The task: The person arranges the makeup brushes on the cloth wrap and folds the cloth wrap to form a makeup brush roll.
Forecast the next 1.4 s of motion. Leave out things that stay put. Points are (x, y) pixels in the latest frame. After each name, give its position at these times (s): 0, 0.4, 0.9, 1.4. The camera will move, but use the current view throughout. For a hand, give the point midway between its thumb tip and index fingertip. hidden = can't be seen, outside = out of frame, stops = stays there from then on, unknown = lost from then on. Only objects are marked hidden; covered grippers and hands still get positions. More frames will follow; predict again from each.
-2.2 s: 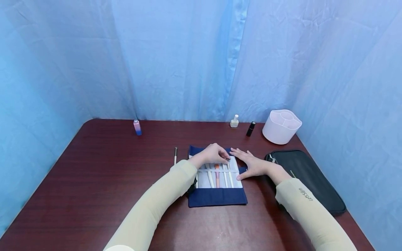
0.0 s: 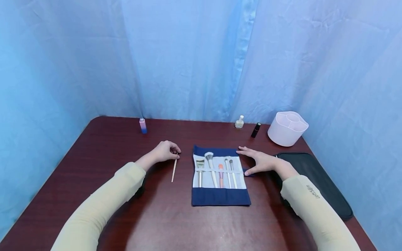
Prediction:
slim cream-handled makeup brush: (175, 167) (173, 167) (166, 163) (182, 151)
left hand: (183, 154) (182, 155) (180, 152) (190, 135)

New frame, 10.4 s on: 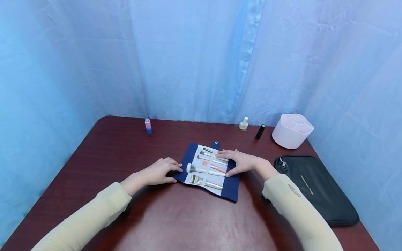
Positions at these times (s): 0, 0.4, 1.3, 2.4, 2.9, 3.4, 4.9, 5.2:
navy cloth brush wrap: (209, 172) (206, 169) (205, 167) (203, 161) stops
slim cream-handled makeup brush: (212, 156) (208, 155) (203, 153) (204, 153) (204, 153) (204, 153) hidden hidden
slim cream-handled makeup brush: (214, 152) (209, 151) (205, 151) (205, 150) (205, 150) (205, 150) hidden hidden
left hand: (183, 175) (181, 177) (180, 175) (179, 161) (191, 167) (189, 169) (185, 154) (186, 154)

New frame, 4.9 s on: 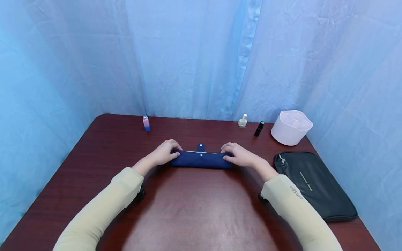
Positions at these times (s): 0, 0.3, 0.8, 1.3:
right hand: (225, 155) (225, 154) (223, 153) (207, 147)

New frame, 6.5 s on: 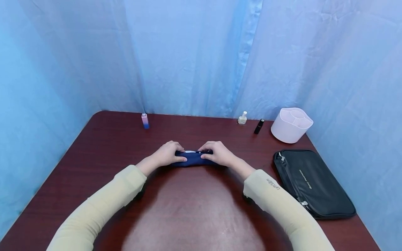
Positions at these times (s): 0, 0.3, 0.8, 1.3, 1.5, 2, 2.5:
right hand: (202, 153) (202, 152) (202, 152) (202, 152) (202, 153) (202, 153) (217, 151)

